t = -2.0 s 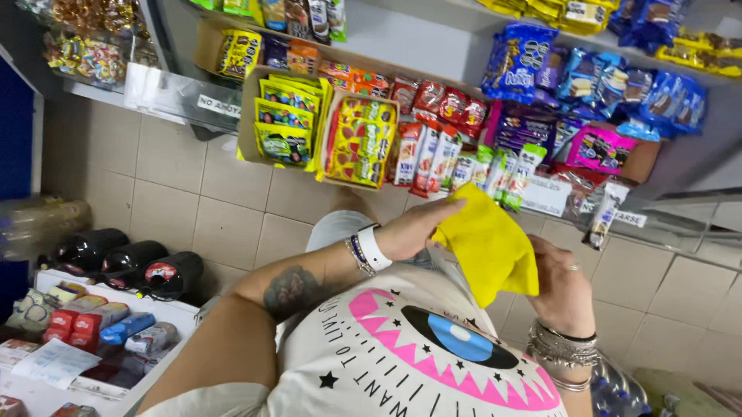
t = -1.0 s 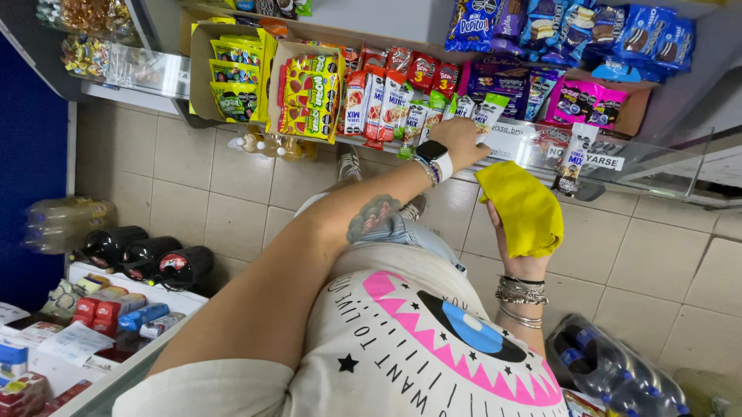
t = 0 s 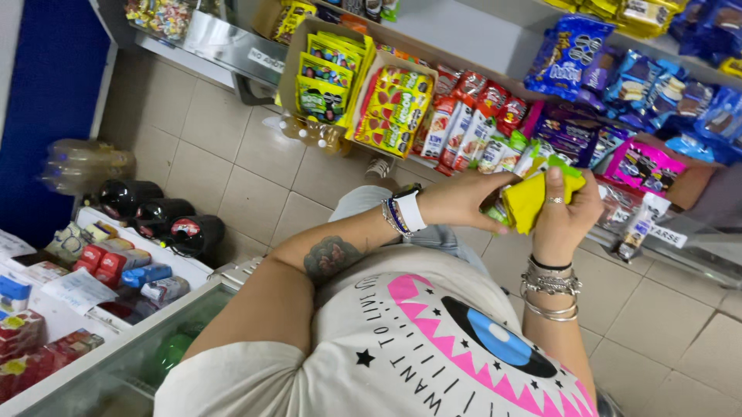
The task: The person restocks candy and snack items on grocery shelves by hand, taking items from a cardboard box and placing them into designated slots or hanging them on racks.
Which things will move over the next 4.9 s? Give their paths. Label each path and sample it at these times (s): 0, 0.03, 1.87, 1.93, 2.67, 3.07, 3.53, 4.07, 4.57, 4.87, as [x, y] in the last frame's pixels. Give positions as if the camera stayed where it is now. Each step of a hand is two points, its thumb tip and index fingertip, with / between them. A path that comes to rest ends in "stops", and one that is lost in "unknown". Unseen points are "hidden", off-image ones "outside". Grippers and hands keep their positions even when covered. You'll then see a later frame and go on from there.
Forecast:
yellow cleaning cloth: [536, 197] [529, 193] [458, 281] [463, 275] [496, 208] [510, 215] [511, 223] [540, 223] [530, 257] [519, 235]
green and white cereal bar: [527, 189] [521, 183] outside outside outside stops
green and white cereal bar: [537, 162] [537, 162] [537, 162] [537, 162] [537, 162] [537, 162] [549, 159] [572, 176] [545, 198] [510, 168]
green and white cereal bar: [522, 163] [522, 163] [522, 163] [522, 163] [522, 163] [527, 154] [529, 156] [537, 169] [514, 184] [493, 167]
white and brown cereal bar: [552, 174] [552, 174] [552, 174] [552, 174] [552, 165] [556, 169] [571, 191] stops
left hand: [508, 229]/[524, 180] [504, 224]/[520, 179] [396, 5]/[404, 5] outside [410, 104]/[411, 101] [515, 194]/[519, 171] [523, 179]/[509, 168] [527, 183]/[522, 171] [532, 226]/[531, 195] [517, 196]/[512, 186]
right hand: [556, 167]/[555, 179] [550, 164]/[549, 182] [464, 279]/[493, 285] [464, 272]/[496, 277] [517, 171]/[526, 181] [535, 182]/[547, 188] [528, 182]/[539, 186] [541, 183]/[543, 180] [524, 217]/[530, 212] [516, 199]/[525, 201]

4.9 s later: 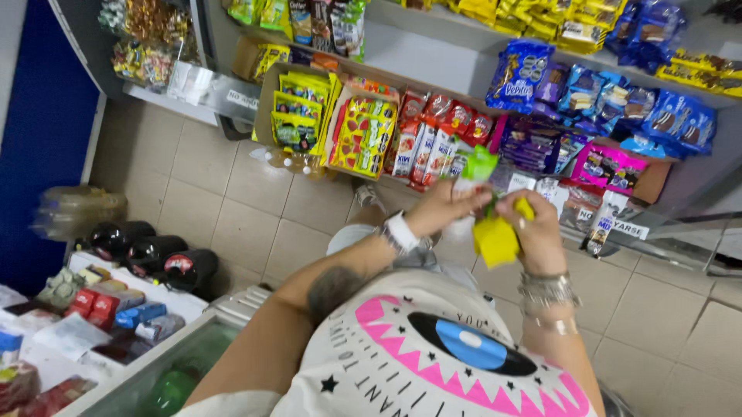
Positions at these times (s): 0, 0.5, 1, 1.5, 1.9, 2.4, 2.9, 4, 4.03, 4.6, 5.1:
yellow cleaning cloth: [497, 237] [476, 217] [534, 153] [519, 135] [522, 133] [513, 162] [492, 231] [448, 148] [434, 149] [375, 155] [379, 169]
green and white cereal bar: [481, 176] [499, 138] hidden hidden hidden [541, 102] [461, 188] [377, 145] [371, 138] [322, 92] [333, 93]
green and white cereal bar: [468, 176] [439, 167] [365, 198] [338, 211] [342, 210] [391, 156] [441, 171] [375, 129] [370, 122] [298, 66] [299, 68]
left hand: [491, 201]/[488, 192] [442, 188]/[438, 187] [370, 209]/[358, 213] [340, 225]/[333, 226] [346, 221]/[337, 225] [411, 165]/[415, 177] [462, 180]/[470, 182] [376, 147]/[406, 138] [370, 143]/[401, 136] [311, 97]/[324, 91] [312, 91]/[322, 86]
right hand: [492, 204]/[501, 205] [476, 193]/[478, 189] [530, 127]/[523, 112] [490, 143]/[484, 130] [493, 138]/[490, 132] [533, 123]/[525, 109] [481, 221]/[500, 198] [460, 115]/[465, 114] [447, 113]/[456, 108] [383, 124]/[400, 118] [392, 137]/[407, 130]

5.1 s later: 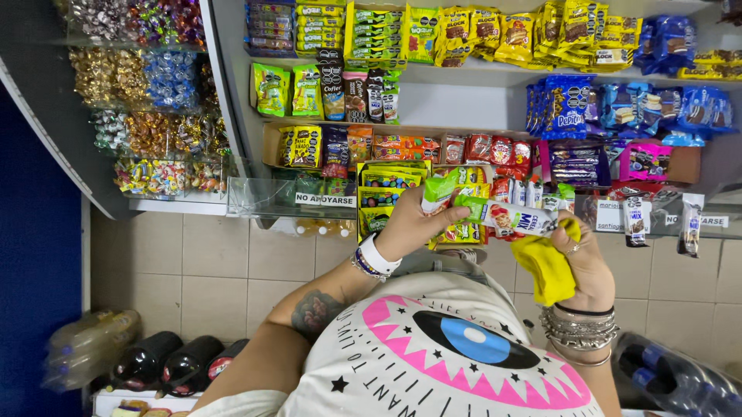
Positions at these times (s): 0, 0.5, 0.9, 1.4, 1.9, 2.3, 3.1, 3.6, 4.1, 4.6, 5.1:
yellow cleaning cloth: [545, 265] [532, 256] [519, 251] [543, 227] [507, 168] [467, 137] [412, 98] [464, 112] [443, 112] [425, 109] [409, 122]
green and white cereal bar: [510, 218] [498, 221] [485, 242] [474, 203] [460, 221] [435, 132] [405, 81] [392, 60] stops
green and white cereal bar: [438, 192] [422, 209] [446, 227] [444, 210] [436, 217] [403, 160] [314, 216] [341, 114] [426, 83] [396, 107] [386, 111]
left hand: [464, 212]/[461, 201] [450, 220]/[456, 210] [464, 267]/[472, 237] [473, 225]/[467, 191] [459, 240]/[454, 206] [424, 173]/[406, 148] [336, 214]/[319, 216] [355, 131]/[350, 133] [340, 103]/[340, 91] [369, 119]/[357, 95] [404, 120]/[413, 116]
right hand: [558, 234]/[553, 219] [544, 225]/[557, 227] [519, 214]/[527, 209] [589, 180]/[568, 182] [492, 150]/[496, 147] [443, 138]/[447, 128] [402, 89]/[411, 87] [433, 111]/[434, 110] [425, 103]/[438, 101] [427, 107]/[417, 99] [396, 127]/[395, 105]

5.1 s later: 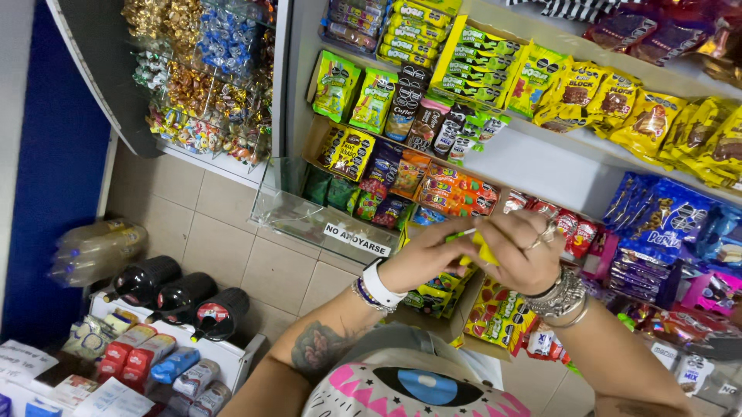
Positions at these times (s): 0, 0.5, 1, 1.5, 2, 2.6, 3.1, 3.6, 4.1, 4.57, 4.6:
yellow cleaning cloth: [483, 249] [505, 242] [499, 178] [486, 176] [529, 195] outside [581, 391] outside outside outside outside
green and white cereal bar: [461, 235] [500, 202] [490, 156] [489, 137] [482, 146] stops
green and white cereal bar: [610, 352] [610, 352] [610, 352] [610, 352] [610, 352] [610, 352] [608, 350] outside outside outside outside
left hand: [477, 238]/[487, 222] [478, 212]/[483, 193] [401, 251]/[406, 234] [378, 252]/[383, 247] [349, 253]/[351, 237] outside/[588, 410] [603, 357]/[631, 350] [609, 415]/[694, 415] outside outside outside
right hand: [465, 244]/[474, 222] [493, 213]/[496, 202] [490, 164]/[503, 156] [476, 159]/[497, 144] [524, 176]/[529, 163] outside [597, 371]/[585, 365] outside outside outside outside

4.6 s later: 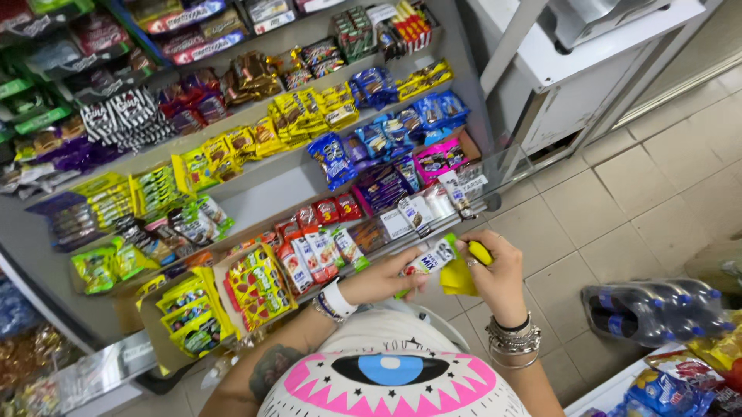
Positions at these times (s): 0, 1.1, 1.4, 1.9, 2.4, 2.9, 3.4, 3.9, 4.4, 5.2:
yellow cleaning cloth: [460, 273] [460, 261] [488, 208] [374, 257] [240, 258] [237, 213] [254, 216] [379, 229] [382, 262] [385, 258]
green and white cereal bar: [430, 262] [461, 226] [451, 247] [338, 247] [183, 264] [219, 212] stops
green and white cereal bar: [349, 249] [349, 249] [349, 249] [349, 249] [349, 249] [349, 249] [349, 249] [349, 249] [356, 243] [359, 237]
left hand: [428, 280]/[433, 266] [450, 261]/[451, 219] [454, 263]/[452, 241] [340, 264]/[339, 265] [171, 299]/[155, 282] [121, 379]/[127, 375] [111, 369]/[124, 363] [208, 322]/[200, 335] [319, 291]/[314, 307] [348, 288]/[346, 282]
right hand: [460, 243]/[460, 241] [445, 248]/[452, 238] [482, 189]/[487, 190] [342, 239]/[346, 228] [218, 255]/[219, 246] [222, 214]/[225, 201] [234, 217]/[244, 209] [362, 211]/[360, 207] [357, 259]/[369, 250] [360, 251]/[371, 234]

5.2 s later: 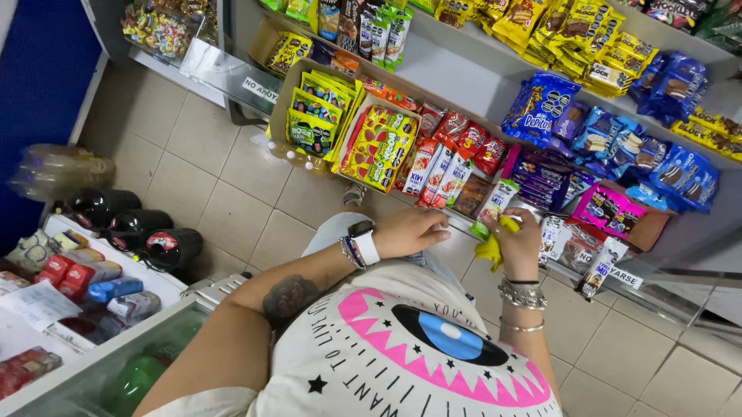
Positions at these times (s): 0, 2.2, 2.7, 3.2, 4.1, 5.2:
yellow cleaning cloth: [492, 244] hidden hidden [393, 290] [449, 219] [493, 253]
green and white cereal bar: [495, 207] [391, 26] [393, 20] [393, 32] stops
green and white cereal bar: [457, 181] [457, 181] [457, 181] [457, 181] [464, 178] [517, 216]
left hand: [445, 236]/[447, 227] [391, 54]/[397, 50] [394, 46]/[394, 38] [382, 74]/[392, 65] [415, 218]/[446, 194] [447, 197]/[456, 165]

